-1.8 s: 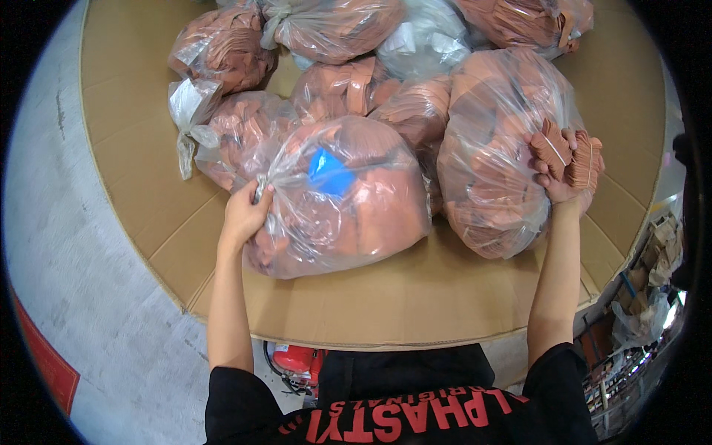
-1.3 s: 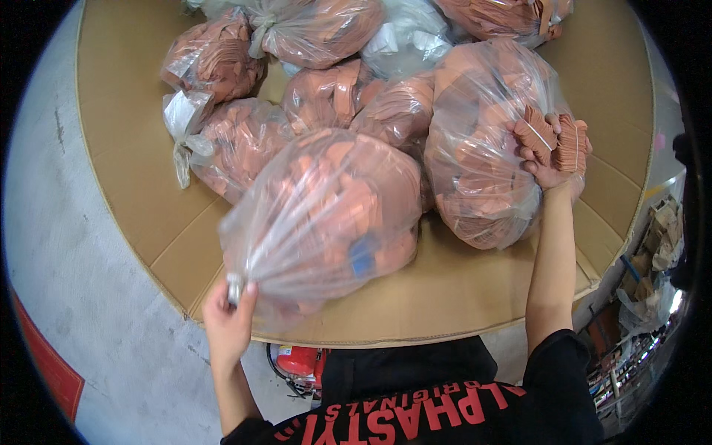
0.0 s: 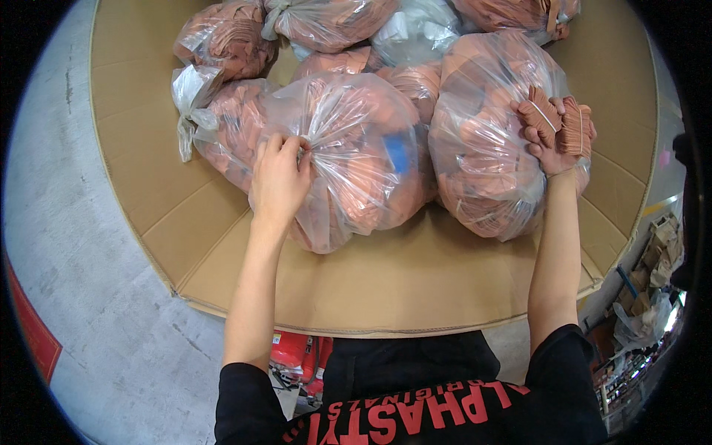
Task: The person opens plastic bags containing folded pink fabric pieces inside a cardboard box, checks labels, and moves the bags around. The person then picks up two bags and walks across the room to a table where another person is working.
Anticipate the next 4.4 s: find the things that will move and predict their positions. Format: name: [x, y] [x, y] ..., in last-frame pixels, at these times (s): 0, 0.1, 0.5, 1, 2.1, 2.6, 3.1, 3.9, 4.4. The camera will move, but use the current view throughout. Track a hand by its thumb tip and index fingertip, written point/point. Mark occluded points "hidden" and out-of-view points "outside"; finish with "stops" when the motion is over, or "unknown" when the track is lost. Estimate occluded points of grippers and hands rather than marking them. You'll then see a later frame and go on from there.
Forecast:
left hand: [306, 156]/[303, 148] [306, 155]/[304, 145] [302, 159]/[298, 145] [281, 168]/[281, 156] [298, 168]/[292, 164] [289, 169]/[286, 159] [296, 168]/[290, 156] [309, 160]/[304, 156] [304, 163]/[296, 165]

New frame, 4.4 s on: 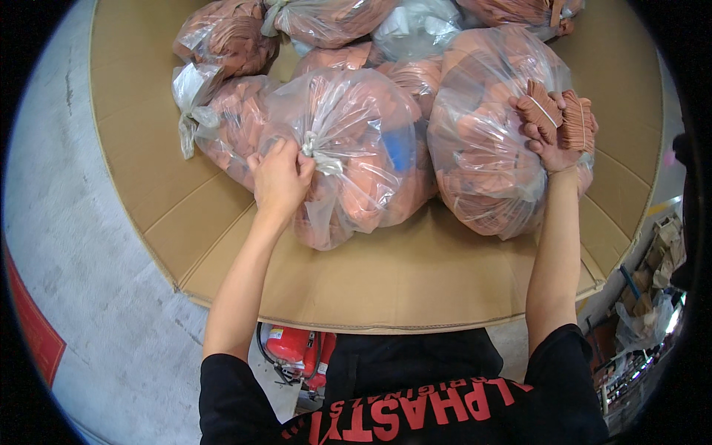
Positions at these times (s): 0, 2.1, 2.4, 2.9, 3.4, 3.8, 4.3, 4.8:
left hand: [304, 160]/[296, 162] [310, 158]/[301, 148] [301, 155]/[295, 149] [274, 156]/[283, 157] [276, 165]/[274, 156] [306, 159]/[292, 157] [296, 159]/[289, 153] [290, 160]/[290, 158]

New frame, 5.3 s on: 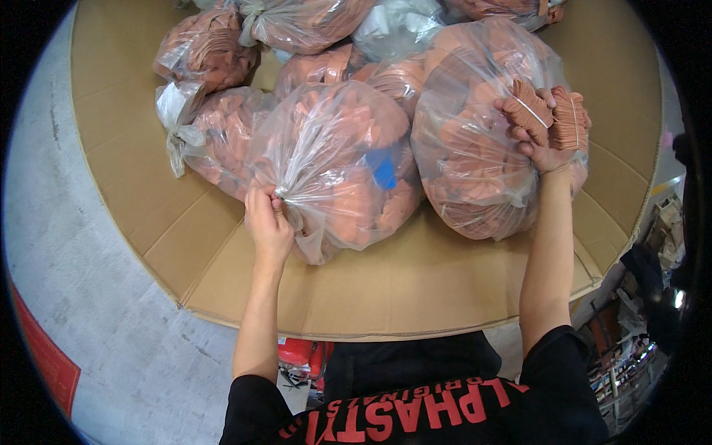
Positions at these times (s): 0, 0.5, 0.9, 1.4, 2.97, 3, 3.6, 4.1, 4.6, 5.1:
large clear plastic bag of pink fabric pieces: [330, 169] [321, 157] [321, 157] [321, 169] [337, 168] [336, 164] [326, 171] [330, 169] [324, 176] [322, 170]
two banded bundles of pink fabric pieces: [547, 116] [360, 215] [300, 259] [280, 221] [301, 217] [299, 214] [299, 214] [300, 212] [303, 218] [301, 212]
left hand: [276, 193]/[276, 191] [299, 211]/[342, 178] [274, 248]/[292, 217] [256, 219]/[268, 184] [279, 212]/[291, 180] [279, 211]/[290, 180] [279, 209]/[293, 178] [280, 209]/[294, 178] [283, 210]/[300, 180] [279, 207]/[293, 177]
right hand: [585, 110]/[550, 99] [362, 268]/[354, 198] [306, 228]/[291, 190] [317, 185]/[323, 173] [358, 171]/[359, 162] [359, 170]/[359, 162] [362, 193]/[361, 183] [352, 185]/[357, 169] [358, 218]/[380, 230] [364, 189]/[377, 190]

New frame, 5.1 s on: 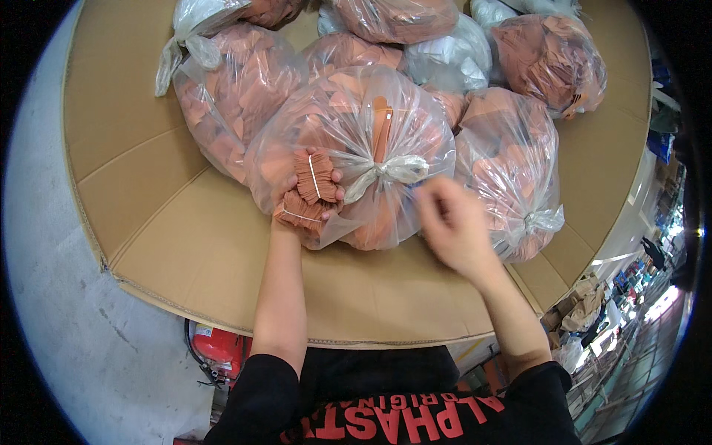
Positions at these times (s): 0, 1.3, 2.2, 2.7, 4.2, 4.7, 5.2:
large clear plastic bag of pink fabric pieces: [353, 156] [364, 149] [361, 157] [377, 149] [387, 157] [363, 155] [363, 155]
two banded bundles of pink fabric pieces: [309, 191] [311, 199] [317, 209] [376, 220] [527, 221] stops
left hand: [288, 177]/[312, 150] [312, 183]/[315, 144] [319, 196]/[316, 161] [362, 196]/[347, 169] [355, 167]/[369, 159] [336, 160]/[349, 148] [340, 165]/[353, 150]
right hand: [423, 194]/[432, 199] [375, 180]/[376, 165] [363, 188]/[363, 167] [376, 259]/[395, 201] [403, 216]/[409, 203] [347, 178]/[353, 166] [350, 182]/[358, 168]

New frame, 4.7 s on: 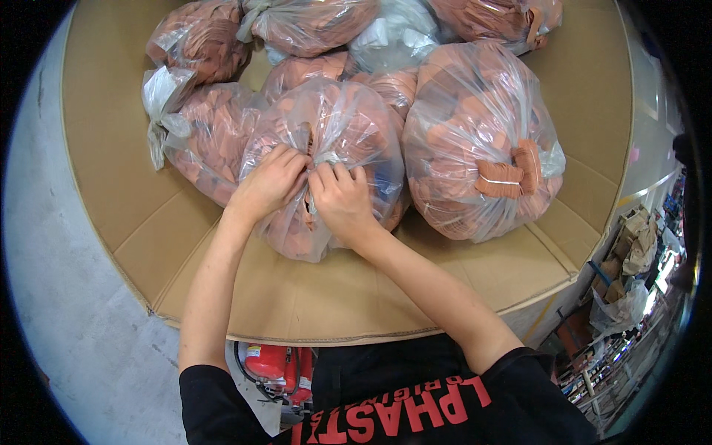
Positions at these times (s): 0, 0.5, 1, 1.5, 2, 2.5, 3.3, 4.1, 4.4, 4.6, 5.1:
left hand: [301, 178]/[308, 164] [307, 181]/[312, 164] [305, 178]/[304, 168] [311, 178]/[310, 167] [315, 177]/[315, 166] [316, 179]/[315, 169] [316, 178]/[314, 169] [271, 185]/[274, 177] [251, 201]/[246, 191] [331, 232]/[332, 211] [362, 220]/[370, 215]
right hand: [316, 191]/[317, 178] [321, 192]/[320, 179] [321, 188]/[320, 177] [325, 192]/[325, 179] [334, 197]/[329, 184] [337, 203]/[335, 192] [312, 231]/[319, 221] [342, 210]/[332, 184] [385, 227]/[377, 213] [350, 250]/[334, 234] [407, 226]/[397, 197]

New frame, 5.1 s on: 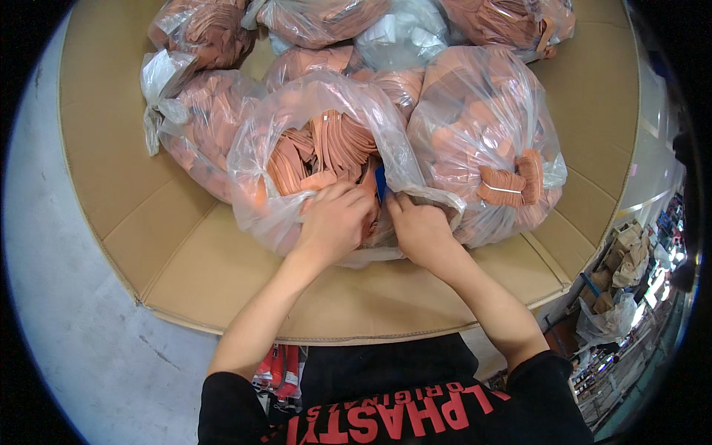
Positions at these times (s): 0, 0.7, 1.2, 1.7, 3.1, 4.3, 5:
large clear plastic bag of pink fabric pieces: [330, 167] [320, 182] [320, 183] [323, 185] [330, 188] stops
blue label card: [380, 184] [380, 184] [380, 184] hidden [313, 185] [306, 163] [287, 141]
small clear bag of banded pink fabric pieces: hidden [353, 186] [341, 190] [349, 196] [534, 238] [469, 251] [516, 197]
left hand: [359, 219]/[367, 215] [339, 257]/[340, 239] [336, 269]/[334, 256] [335, 289]/[332, 276] [303, 197]/[286, 175] [313, 192]/[296, 159] [291, 169]/[293, 138]
right hand: [403, 227]/[395, 197] [368, 203]/[366, 180] [353, 190]/[369, 170] [363, 225]/[370, 218] [575, 286]/[569, 278] [508, 293]/[517, 310] [524, 233]/[534, 249]

